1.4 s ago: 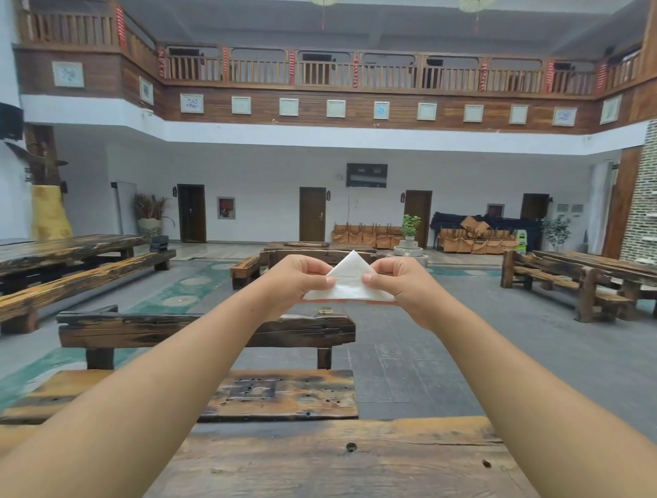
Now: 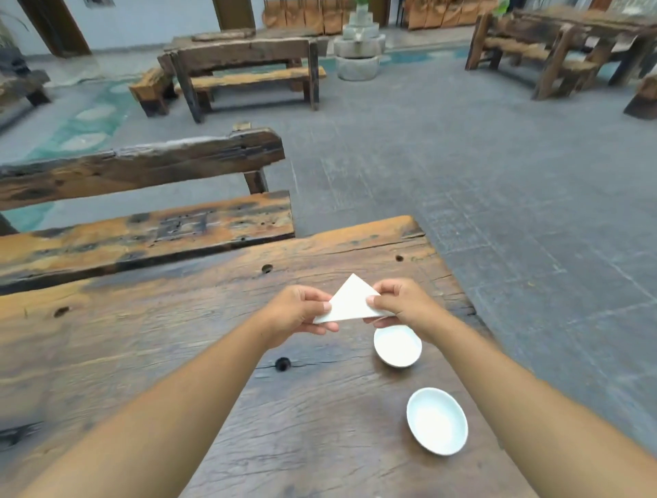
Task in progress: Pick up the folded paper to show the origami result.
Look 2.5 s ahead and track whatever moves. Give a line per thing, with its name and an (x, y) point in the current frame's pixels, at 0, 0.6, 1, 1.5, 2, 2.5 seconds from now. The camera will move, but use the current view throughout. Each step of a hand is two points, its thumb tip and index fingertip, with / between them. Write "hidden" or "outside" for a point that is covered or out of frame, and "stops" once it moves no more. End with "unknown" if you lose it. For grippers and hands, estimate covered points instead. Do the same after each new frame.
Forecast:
white folded paper triangle: (352, 302) (349, 382) (351, 399) stops
left hand: (330, 308)/(337, 306) (334, 384)/(335, 386) (336, 403)/(336, 403) (325, 405)/(326, 408) (333, 404)/(323, 410) (317, 413)/(312, 411)
right hand: (366, 301)/(366, 301) (361, 382)/(363, 383) (364, 394)/(365, 393) (369, 392)/(368, 392) (365, 391)/(372, 392) (364, 395)/(372, 386)

